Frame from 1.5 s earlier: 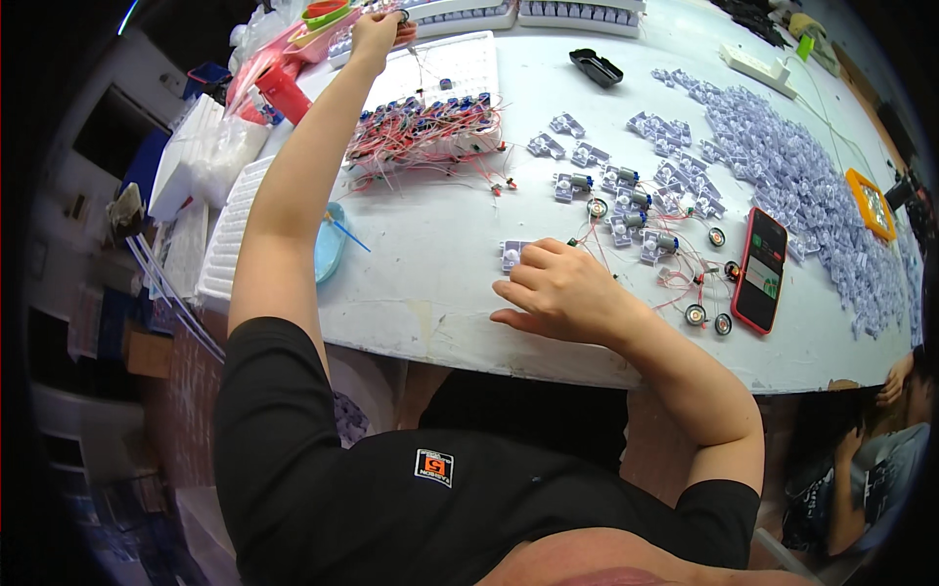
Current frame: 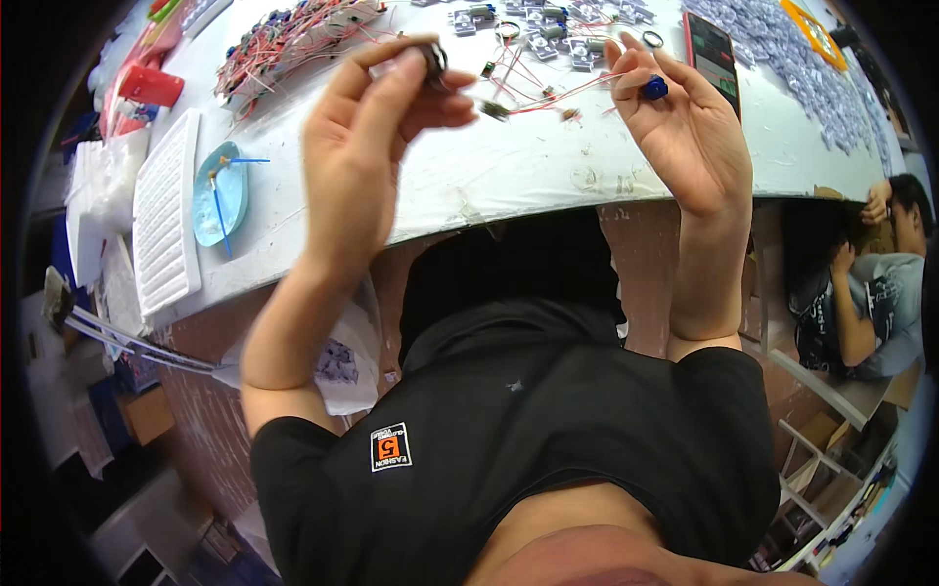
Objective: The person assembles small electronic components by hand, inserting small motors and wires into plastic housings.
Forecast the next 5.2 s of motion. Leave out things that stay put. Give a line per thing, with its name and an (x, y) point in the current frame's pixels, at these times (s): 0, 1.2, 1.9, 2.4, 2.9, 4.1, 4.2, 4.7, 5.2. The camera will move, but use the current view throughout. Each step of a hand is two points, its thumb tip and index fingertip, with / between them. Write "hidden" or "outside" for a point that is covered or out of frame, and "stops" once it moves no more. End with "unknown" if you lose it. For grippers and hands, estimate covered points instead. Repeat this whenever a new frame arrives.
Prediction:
small motor with blue cap, wires and speaker: (653, 89) (453, 143) (452, 151) (464, 174) (491, 129) (426, 182) (426, 184) (445, 181) (568, 110)
pale lavender plastic housing: (426, 102) (426, 102) (426, 102) (426, 102) (435, 99) (412, 198) (412, 200) (432, 197) (554, 119)
left hand: (401, 64)/(432, 45) (443, 170)/(442, 134) (446, 173)/(440, 136) (451, 193)/(450, 157) (443, 116)/(427, 69) (425, 224)/(415, 179) (424, 224)/(415, 180) (435, 220)/(432, 175) (499, 137)/(491, 101)
right hand: (669, 64)/(617, 38) (465, 157)/(463, 125) (498, 147)/(477, 115) (488, 188)/(474, 154) (509, 142)/(502, 104) (461, 198)/(441, 180) (460, 197)/(440, 179) (493, 200)/(457, 176) (589, 131)/(569, 109)

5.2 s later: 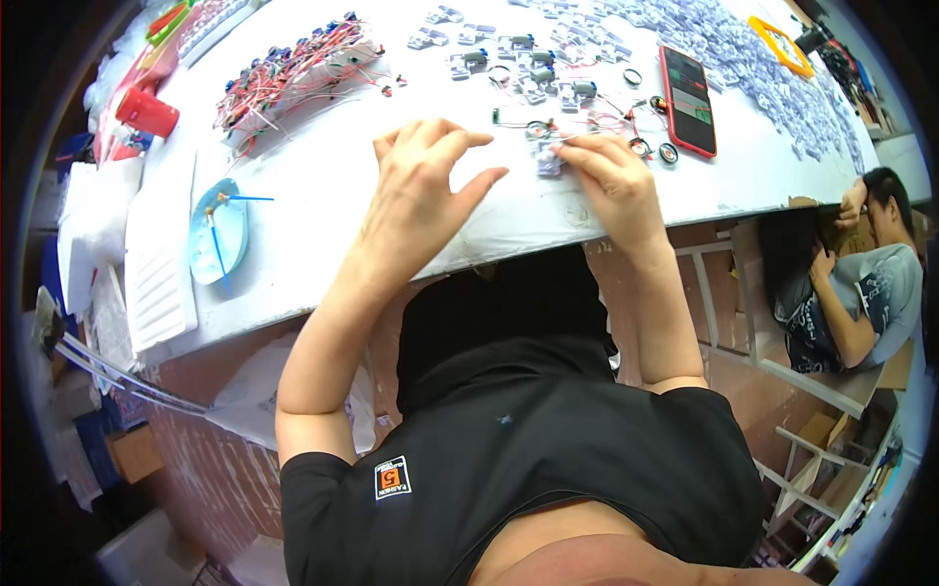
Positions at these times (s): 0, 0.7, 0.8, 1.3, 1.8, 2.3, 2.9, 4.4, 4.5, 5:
small motor with blue cap, wires and speaker: (559, 148) (575, 133) stops
pale lavender plastic housing: (546, 157) (556, 139) stops
pale lavender plastic housing: (475, 34) (475, 34) (475, 34) (471, 44) (442, 97) (447, 119) (462, 164) (465, 173) stops
pale lavender plastic housing: (445, 16) (445, 16) (442, 18) (434, 27) (400, 83) (413, 105) stops
left hand: (495, 176)/(488, 141) (426, 34)/(443, 16) (450, 31)/(470, 12) (461, 49)/(460, 35) (431, 110)/(424, 90) (419, 152)/(430, 118) (448, 222)/(461, 191) (270, 36)/(261, 37) (271, 16)/(265, 21) (239, 15)/(241, 8)
right hand: (577, 166)/(559, 147) (609, 170)/(597, 145) (611, 175)/(601, 151) (609, 174)/(599, 148) (608, 173)/(597, 146) (603, 171)/(593, 146) (608, 170)/(597, 146) (622, 187)/(612, 161) stops

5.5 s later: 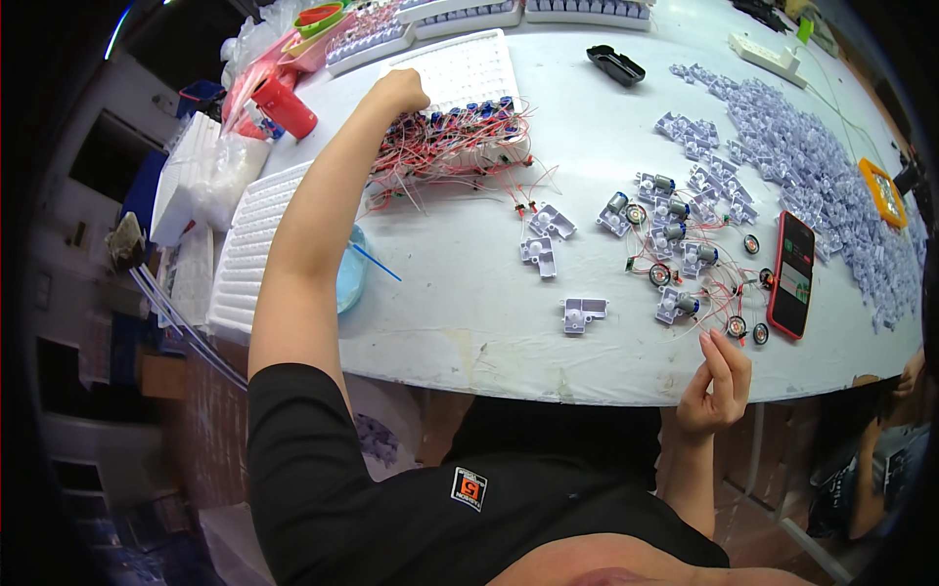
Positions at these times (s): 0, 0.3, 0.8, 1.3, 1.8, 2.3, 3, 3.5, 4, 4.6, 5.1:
small motor with blue cap, wires and speaker: hidden hidden hidden (397, 115) (384, 25) (387, 15) outside hidden hidden (594, 346) (580, 357)
left hand: (415, 98)/(412, 94) (412, 108)/(410, 95) (411, 114)/(403, 104) (407, 111)/(397, 105) (395, 34)/(388, 46) outside outside outside (607, 74)/outside (597, 358)/(600, 331) (569, 371)/(569, 345)
right hand: (710, 355)/(705, 334) (710, 355)/(705, 334) (708, 356)/(705, 335) (709, 355)/(705, 334) (711, 351)/(705, 331) (708, 347)/(704, 326) (451, 137)/(479, 97) (441, 130)/(437, 111) (631, 211)/(547, 219) (662, 371)/(683, 328) (615, 375)/(612, 360)

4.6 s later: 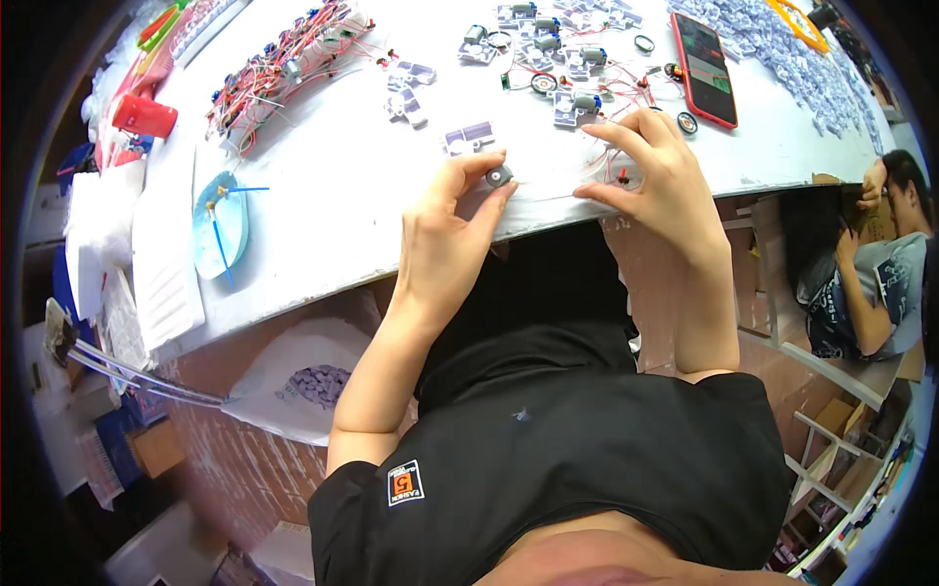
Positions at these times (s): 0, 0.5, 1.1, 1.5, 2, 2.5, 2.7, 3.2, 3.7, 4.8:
pale lavender plastic housing: (468, 141) (468, 141) (468, 141) (468, 141) (468, 141) (464, 179) (465, 178) (465, 181) (473, 174) (504, 119)
small motor with blue cap, wires and speaker: (497, 177) (487, 194) (491, 198) (488, 195) (509, 177) (482, 159) (481, 165) (481, 167) (489, 161) (519, 102)
left hand: (506, 190)/(498, 159) (483, 217)/(468, 186) (473, 222)/(473, 191) (477, 217)/(476, 189) (465, 194)/(455, 145) (466, 204)/(450, 137) (472, 204)/(452, 138) (467, 211)/(455, 143) (435, 188)/(412, 136) (421, 191)/(403, 143)
right hand: (588, 183)/(591, 128) (535, 203)/(522, 184) (503, 211)/(504, 183) (517, 199)/(501, 176) (526, 198)/(511, 171) (507, 166)/(493, 149) (504, 174)/(489, 160) (506, 177)/(498, 164) (509, 170)/(505, 160) (494, 196)/(463, 174)

